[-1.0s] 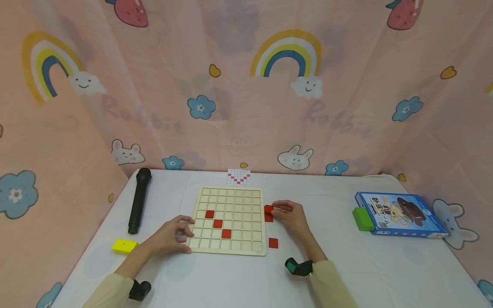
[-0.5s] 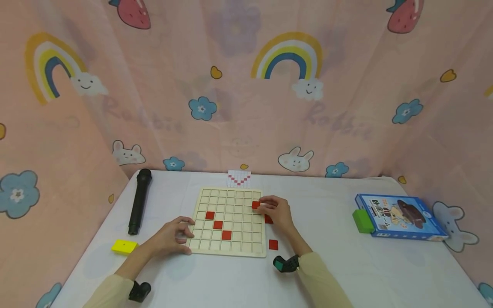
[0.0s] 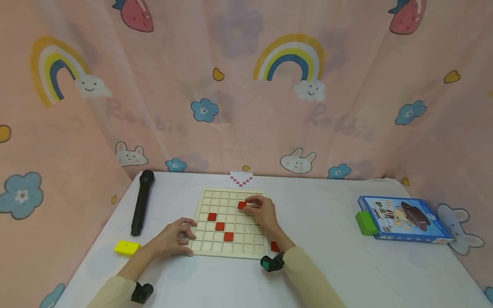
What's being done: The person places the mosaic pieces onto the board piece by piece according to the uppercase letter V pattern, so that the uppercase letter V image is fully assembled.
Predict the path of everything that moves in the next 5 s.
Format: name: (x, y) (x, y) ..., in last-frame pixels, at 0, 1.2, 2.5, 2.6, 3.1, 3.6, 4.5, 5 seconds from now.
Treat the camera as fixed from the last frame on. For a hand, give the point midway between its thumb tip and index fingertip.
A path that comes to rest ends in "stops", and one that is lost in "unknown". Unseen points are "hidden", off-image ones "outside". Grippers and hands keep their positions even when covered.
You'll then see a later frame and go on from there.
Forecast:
red square mosaic tile: (242, 205) (211, 208) (204, 207) stops
right hand: (251, 203) (220, 205) (223, 203) (227, 203) (262, 213) (285, 240) stops

